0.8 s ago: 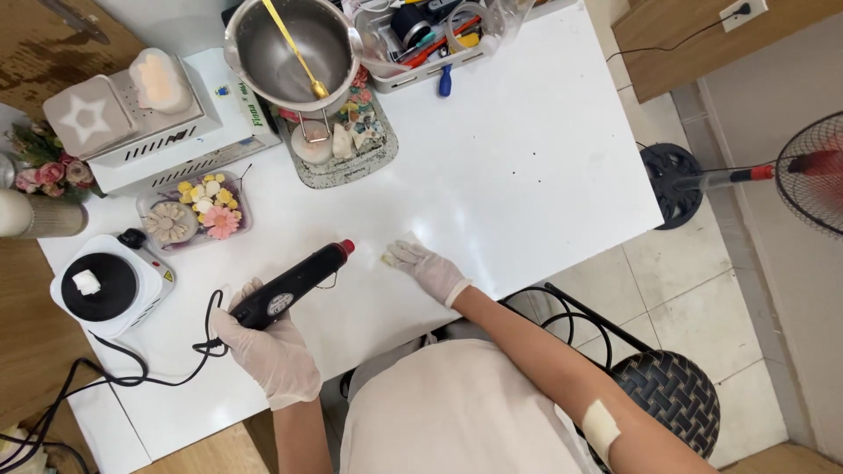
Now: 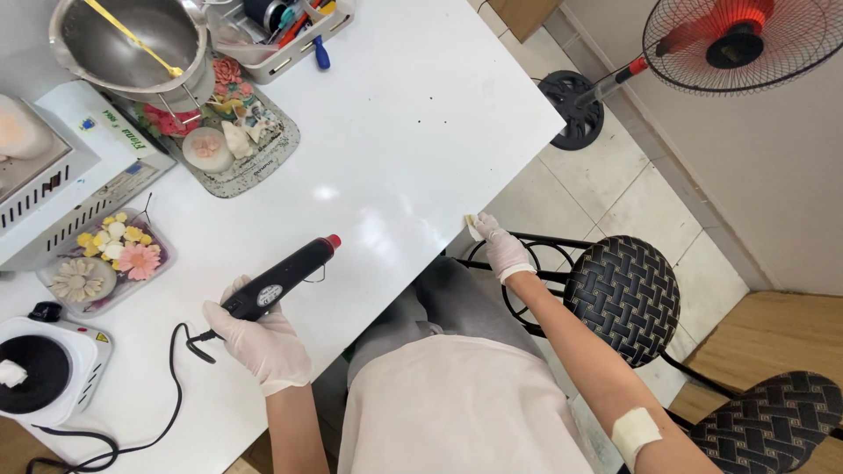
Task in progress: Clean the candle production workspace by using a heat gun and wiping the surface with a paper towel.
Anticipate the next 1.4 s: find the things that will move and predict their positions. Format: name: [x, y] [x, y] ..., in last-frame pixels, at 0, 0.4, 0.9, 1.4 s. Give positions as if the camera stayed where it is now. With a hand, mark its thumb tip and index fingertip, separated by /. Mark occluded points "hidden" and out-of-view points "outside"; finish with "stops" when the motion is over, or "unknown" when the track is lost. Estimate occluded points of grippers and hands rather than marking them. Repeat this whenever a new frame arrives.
black heat gun with red nozzle: [278, 280] [281, 284] [295, 264] [311, 206]
white paper towel: [472, 226] [425, 217] [452, 192] [472, 147]
left hand: [203, 309]/[230, 289] [213, 327]/[235, 303] [246, 323]/[263, 296] [277, 260]/[288, 233]
right hand: [483, 225]/[474, 218] [442, 211]/[424, 208] [461, 176]/[442, 178] [482, 133]/[461, 132]

